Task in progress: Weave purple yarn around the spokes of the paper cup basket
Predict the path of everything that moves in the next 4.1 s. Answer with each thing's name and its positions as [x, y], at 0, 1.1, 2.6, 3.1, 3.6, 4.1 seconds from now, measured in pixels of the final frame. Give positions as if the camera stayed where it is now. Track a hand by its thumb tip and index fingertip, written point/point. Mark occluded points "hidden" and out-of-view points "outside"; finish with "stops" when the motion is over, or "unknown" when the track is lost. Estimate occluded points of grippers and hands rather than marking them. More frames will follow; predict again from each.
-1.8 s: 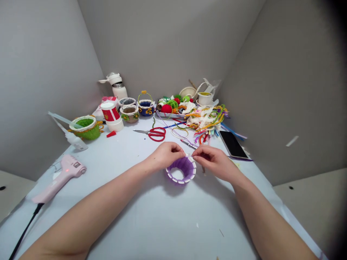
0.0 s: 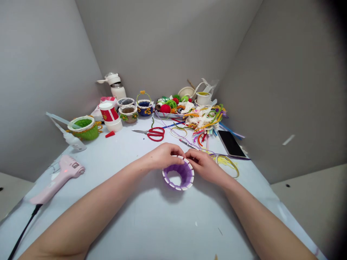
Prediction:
purple yarn strand: [185, 155] [191, 159] [189, 157] [190, 160] [193, 161] [186, 155]
left hand: [185, 162]/[185, 161] [182, 156]/[180, 157] [184, 156]/[183, 157] stops
right hand: [185, 159]/[183, 163] [196, 161]/[194, 165] [194, 159]/[191, 161] [197, 161]/[193, 164] [197, 163]/[194, 167] [185, 160]/[183, 163]

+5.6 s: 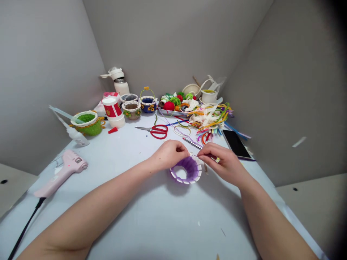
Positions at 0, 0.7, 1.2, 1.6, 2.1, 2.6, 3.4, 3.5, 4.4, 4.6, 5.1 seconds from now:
right hand: [201, 157]/[199, 159] [202, 158]/[201, 162] [192, 158]/[189, 161] [190, 157]/[189, 161] [201, 158]/[199, 161] [201, 160]/[200, 164] [191, 161]/[189, 164] [190, 161]/[189, 163] [199, 158]/[197, 160] stops

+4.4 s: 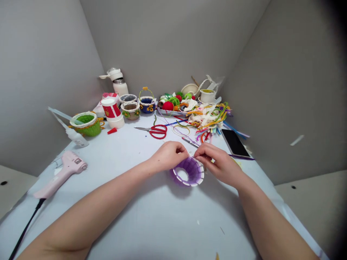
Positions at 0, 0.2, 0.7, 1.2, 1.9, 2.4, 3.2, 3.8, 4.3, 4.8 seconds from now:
right hand: [198, 157]/[196, 160] [201, 159]/[197, 162] [200, 157]/[199, 160] [190, 156]/[187, 160] [191, 155]/[187, 160] [195, 158]/[190, 161] [197, 160]/[197, 163] [198, 162]/[196, 165] [192, 158]/[190, 162] [193, 160]/[191, 163]

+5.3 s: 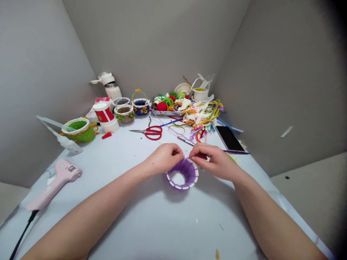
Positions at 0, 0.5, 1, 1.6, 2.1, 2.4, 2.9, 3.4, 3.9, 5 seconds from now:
purple yarn strand: [189, 157] [191, 155] [185, 152] [185, 153] [188, 156] [191, 158] [186, 153] [185, 151] [191, 157] [193, 158]
right hand: [193, 158]/[191, 161] [195, 156]/[193, 159] [184, 157]/[183, 160] [187, 158]/[186, 160] [193, 157]/[191, 160] [196, 159]/[194, 163] [189, 159]/[187, 163] [185, 158]/[184, 162] [194, 159]/[195, 162] [197, 161]/[196, 165]

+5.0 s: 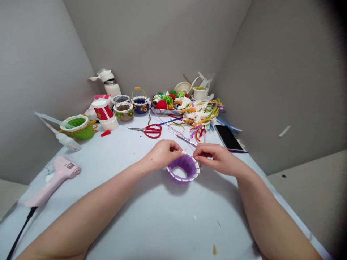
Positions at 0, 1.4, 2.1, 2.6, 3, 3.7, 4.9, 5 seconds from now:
purple yarn strand: [192, 156] [186, 151] [190, 152] [186, 145] [186, 145] [187, 145] [174, 136] [174, 135]
right hand: [196, 159]/[195, 163] [190, 154]/[188, 158] [192, 157]/[190, 161] [197, 156]/[196, 159] [200, 158]/[200, 162] [203, 160]/[201, 165] [187, 153]/[185, 156] [187, 153]/[185, 157]

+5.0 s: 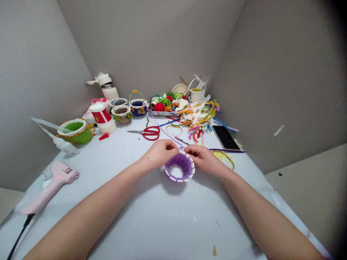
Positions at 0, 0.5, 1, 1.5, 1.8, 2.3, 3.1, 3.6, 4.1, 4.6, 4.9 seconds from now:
left hand: [179, 151]/[178, 154] [183, 152]/[182, 154] [183, 153]/[183, 155] [182, 153]/[182, 156] [181, 153]/[180, 155] [188, 157]/[186, 155] [182, 153]/[181, 157] [182, 154]/[181, 156] [179, 155]/[178, 157] [179, 152]/[178, 155] [185, 155]/[184, 156]
right hand: [184, 155]/[182, 158] [190, 155]/[188, 157] [192, 158]/[190, 159] [196, 158]/[195, 162] [191, 158]/[189, 162] [184, 157]/[184, 162] [194, 158]/[191, 161] [197, 160]/[196, 164] [187, 158]/[185, 161] stops

